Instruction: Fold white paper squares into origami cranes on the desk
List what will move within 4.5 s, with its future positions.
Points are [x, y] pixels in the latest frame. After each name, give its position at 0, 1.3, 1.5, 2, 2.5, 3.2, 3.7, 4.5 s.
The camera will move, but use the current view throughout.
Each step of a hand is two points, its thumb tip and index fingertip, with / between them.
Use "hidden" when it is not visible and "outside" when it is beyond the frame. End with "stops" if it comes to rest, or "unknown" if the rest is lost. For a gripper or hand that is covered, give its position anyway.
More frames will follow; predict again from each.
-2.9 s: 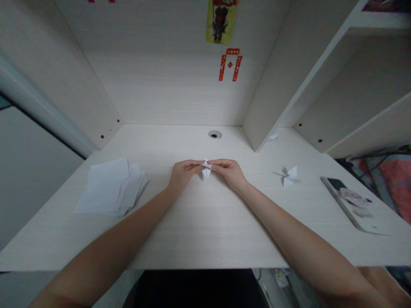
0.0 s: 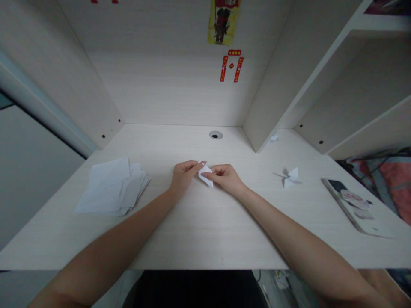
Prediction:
left hand: [205, 164]/[204, 170] [195, 156]/[198, 167] [194, 155]/[201, 162] [205, 164]/[196, 176] [203, 162]/[201, 170] [208, 166]/[206, 174] [201, 161]/[200, 171] [200, 159]/[202, 164]
right hand: [204, 174]/[209, 180] [202, 180]/[206, 186] [203, 176]/[207, 183] [203, 175]/[209, 183] [203, 176]/[208, 183] [206, 170]/[209, 179] [201, 179]/[201, 185] [203, 174]/[200, 176]

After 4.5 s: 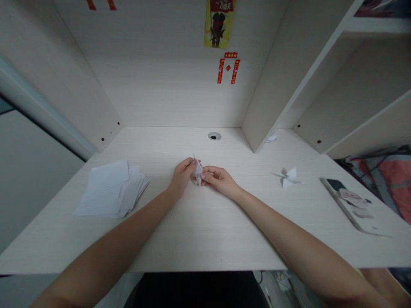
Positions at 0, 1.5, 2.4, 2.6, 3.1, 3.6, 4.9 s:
partly folded white paper crane: [198, 171] [203, 164] [199, 161] [199, 161] [201, 162] stops
right hand: [202, 175]/[198, 177] [211, 169]/[205, 169] [207, 172]/[203, 165] [206, 173]/[203, 165] [206, 173]/[204, 167] [206, 172]/[204, 167] [208, 176]/[206, 173]

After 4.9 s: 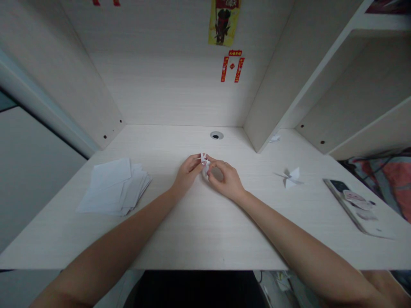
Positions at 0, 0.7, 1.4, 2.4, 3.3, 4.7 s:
left hand: [207, 164]/[206, 157] [206, 163]/[204, 156] [205, 162]/[203, 156] [203, 162]/[204, 157] [199, 158]/[199, 153] [206, 163]/[206, 158]
right hand: [210, 175]/[208, 172] [210, 174]/[207, 171] [209, 174]/[206, 173] [212, 173]/[210, 171] [210, 169]/[206, 165] [212, 171]/[207, 163]

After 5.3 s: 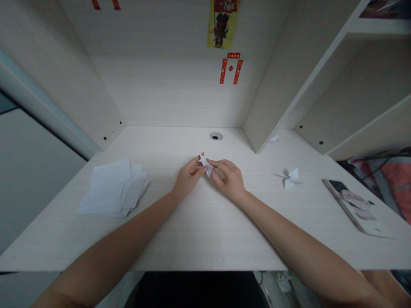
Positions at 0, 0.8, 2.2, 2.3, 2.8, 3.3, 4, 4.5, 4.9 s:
left hand: [208, 168]/[206, 154] [208, 168]/[210, 159] [202, 162]/[204, 165] [201, 160]/[204, 165] [211, 171]/[207, 158] [213, 175]/[196, 150] [207, 170]/[197, 148] [206, 171]/[202, 150] [208, 171]/[204, 153]

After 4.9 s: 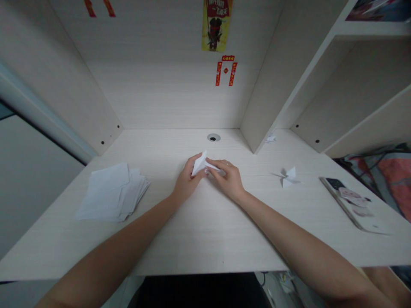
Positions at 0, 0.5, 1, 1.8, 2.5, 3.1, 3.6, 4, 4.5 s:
left hand: [206, 172]/[202, 155] [204, 172]/[204, 157] [199, 167]/[199, 157] [199, 166]/[202, 158] [199, 166]/[202, 158] [205, 173]/[206, 164] [202, 170]/[200, 158] stops

